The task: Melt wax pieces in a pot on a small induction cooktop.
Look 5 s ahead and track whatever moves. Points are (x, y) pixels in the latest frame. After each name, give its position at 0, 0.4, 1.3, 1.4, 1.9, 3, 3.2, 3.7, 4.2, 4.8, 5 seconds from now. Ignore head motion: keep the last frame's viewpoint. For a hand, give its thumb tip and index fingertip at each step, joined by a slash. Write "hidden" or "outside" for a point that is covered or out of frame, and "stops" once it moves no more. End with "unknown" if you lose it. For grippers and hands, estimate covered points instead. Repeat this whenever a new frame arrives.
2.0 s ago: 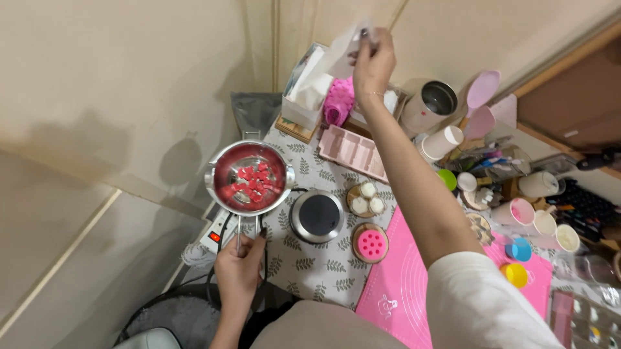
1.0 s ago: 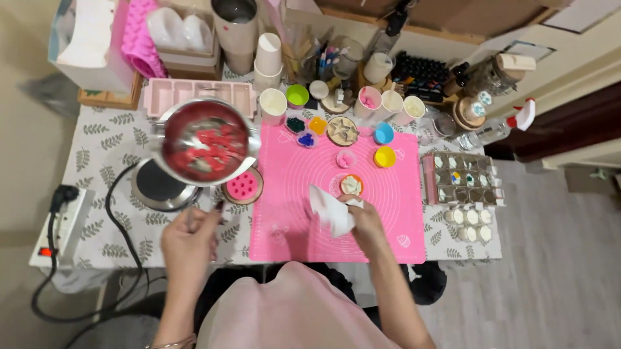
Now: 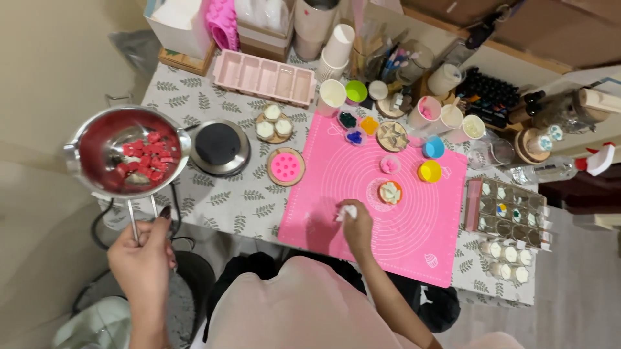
steel melting pot with red wax pieces: (129, 151) (128, 138) (118, 133) (117, 131) (116, 132) (119, 132) (120, 135) (137, 134) (132, 139) (120, 142) (119, 141)
white paper tissue: (346, 212) (283, 176) (239, 149) (237, 166) (233, 167) (237, 191) (251, 176) (259, 171) (272, 187) (245, 146) (246, 150)
left hand: (162, 218)/(163, 234) (152, 204)/(154, 219) (136, 199)/(135, 214) (137, 199)/(136, 214) (135, 199)/(134, 214) (141, 203)/(141, 218) (141, 203)/(141, 219) (154, 205)/(152, 219) (151, 208)/(150, 224) (140, 212)/(139, 227) (140, 211)/(139, 227)
right hand: (345, 212)/(340, 205) (285, 179)/(284, 165) (243, 153)/(243, 148) (248, 161)/(248, 156) (241, 161)/(241, 158) (242, 187)/(239, 183) (259, 171)/(255, 162) (265, 167)/(257, 153) (273, 183)/(270, 178) (246, 149)/(248, 147) (245, 156)/(244, 151)

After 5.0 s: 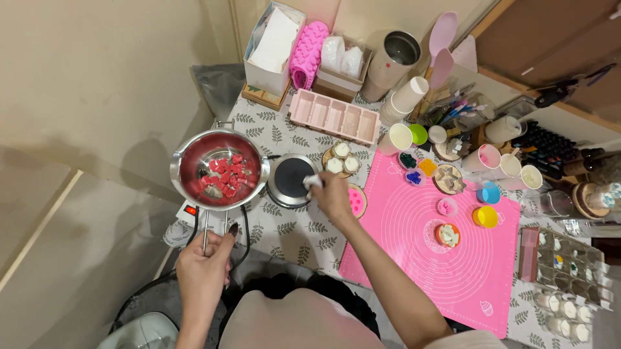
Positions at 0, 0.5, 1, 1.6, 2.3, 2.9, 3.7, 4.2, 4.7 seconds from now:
steel melting pot with red wax pieces: (219, 169) (218, 170) (223, 169) (228, 168) (252, 161) (286, 168) (295, 168) stops
white paper tissue: (312, 182) (301, 188) (306, 182) (293, 193) (329, 214) (348, 226) (361, 231) (358, 232) (413, 248)
left hand: (229, 235)/(226, 251) (229, 236)/(226, 252) (231, 235)/(228, 251) (236, 233)/(232, 249) (241, 232)/(236, 249) (275, 228)/(268, 237) (288, 227)/(275, 223) (293, 229)/(311, 202) (414, 251)/(422, 218)
right hand: (311, 188)/(310, 183) (308, 190)/(308, 187) (306, 190)/(305, 185) (298, 195)/(301, 188) (328, 218)/(326, 215) (356, 224)/(349, 218) (373, 232)/(366, 226) (373, 231)/(366, 223) (413, 250)/(401, 236)

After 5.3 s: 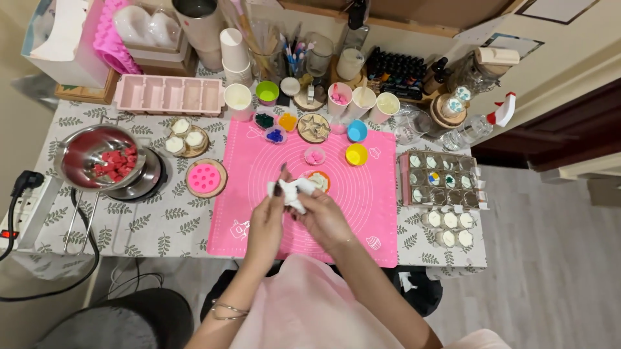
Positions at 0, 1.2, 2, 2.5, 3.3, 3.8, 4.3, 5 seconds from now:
white paper tissue: (292, 192) (221, 218) (243, 200) (248, 205) (220, 207) (216, 214) (219, 214) (228, 206)
left hand: (279, 193)/(284, 177) (197, 196)/(201, 189) (212, 194)/(225, 187) (223, 200)/(232, 198) (193, 201)/(204, 205) (186, 210)/(199, 214) (204, 211)/(218, 209) (201, 209)/(212, 207)
right hand: (300, 191)/(290, 183) (245, 214)/(237, 205) (264, 196)/(257, 184) (278, 197)/(271, 189) (292, 247)/(291, 240) (295, 246)/(294, 239) (250, 229)/(252, 219) (259, 216)/(271, 195)

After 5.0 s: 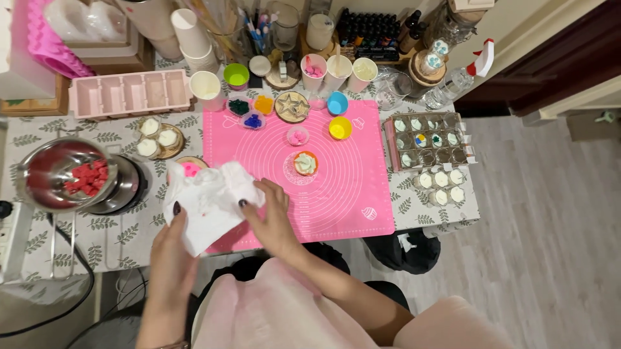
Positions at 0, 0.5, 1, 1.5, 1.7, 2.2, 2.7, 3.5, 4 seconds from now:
white paper tissue: (211, 204) (236, 211) (257, 210) (260, 226) (262, 220) (225, 198) (219, 201) (209, 208) (231, 204)
left hand: (181, 212)/(194, 207) (201, 213)/(211, 219) (227, 217)/(233, 217) (227, 223)/(237, 217) (232, 227)/(236, 222) (192, 221)/(195, 214) (188, 223)/(193, 214) (188, 227)/(185, 207) (211, 236)/(205, 208)
right hand: (245, 208)/(254, 184) (271, 209)/(262, 194) (286, 207)/(279, 208) (298, 222)/(278, 222) (323, 208)/(316, 194) (337, 222)/(331, 195) (325, 210)/(318, 185) (276, 211)/(275, 196) (257, 173)/(243, 175)

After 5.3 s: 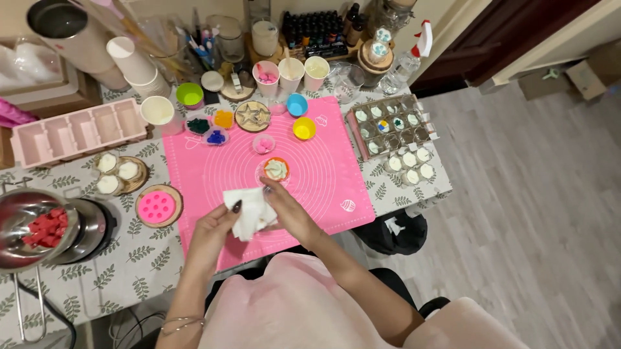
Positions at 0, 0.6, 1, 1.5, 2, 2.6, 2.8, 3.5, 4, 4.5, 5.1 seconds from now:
white paper tissue: (249, 210) (250, 201) (258, 199) (250, 202) (236, 210) (227, 218) (226, 220) (236, 210) (242, 217) (277, 206) (276, 211)
left hand: (237, 213)/(245, 205) (244, 199)/(255, 201) (245, 191)/(258, 197) (238, 194)/(250, 201) (227, 205)/(236, 206) (213, 209)/(228, 213) (216, 210)/(227, 213) (225, 212)/(232, 207) (229, 218)/(235, 210) (267, 206)/(271, 200) (258, 207)/(265, 210)
right hand: (267, 199)/(258, 184) (260, 201)/(252, 201) (263, 198)/(259, 205) (252, 204)/(248, 192) (237, 215)/(233, 203) (226, 221)/(222, 208) (226, 218)/(223, 209) (237, 211)/(233, 203) (256, 212)/(248, 205) (280, 208)/(280, 200) (278, 212)/(278, 205)

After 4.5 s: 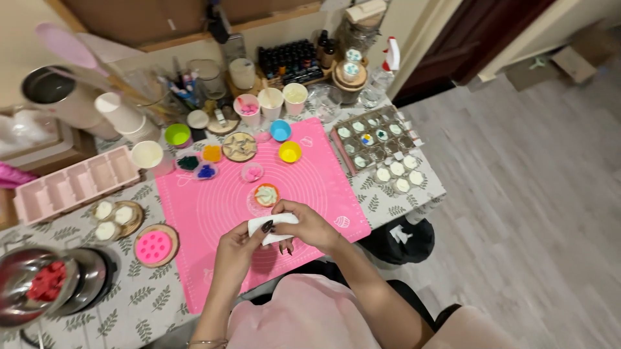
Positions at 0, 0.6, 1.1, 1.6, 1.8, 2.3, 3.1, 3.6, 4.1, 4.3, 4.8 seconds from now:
white paper tissue: (273, 228) (273, 232) (298, 191) (292, 195) (293, 194) (282, 192) (275, 197) (271, 198) (280, 222) (295, 226) (324, 222)
left hand: (263, 229)/(268, 223) (256, 231)/(264, 233) (61, 326)/(111, 265) (63, 307)/(110, 250) (62, 308)/(109, 253) (69, 310)/(109, 260) (69, 318)/(105, 270) (76, 313)/(114, 265) (173, 235)/(205, 213) (274, 225)/(278, 204) (302, 216)/(306, 215)
right hand: (275, 230)/(274, 222) (275, 234)/(274, 227) (304, 190)/(289, 187) (300, 192)/(282, 189) (300, 191)/(282, 189) (290, 188)/(271, 185) (285, 193)/(264, 191) (279, 194)/(258, 193) (288, 217)/(282, 211) (299, 225)/(298, 219) (332, 222)/(328, 214)

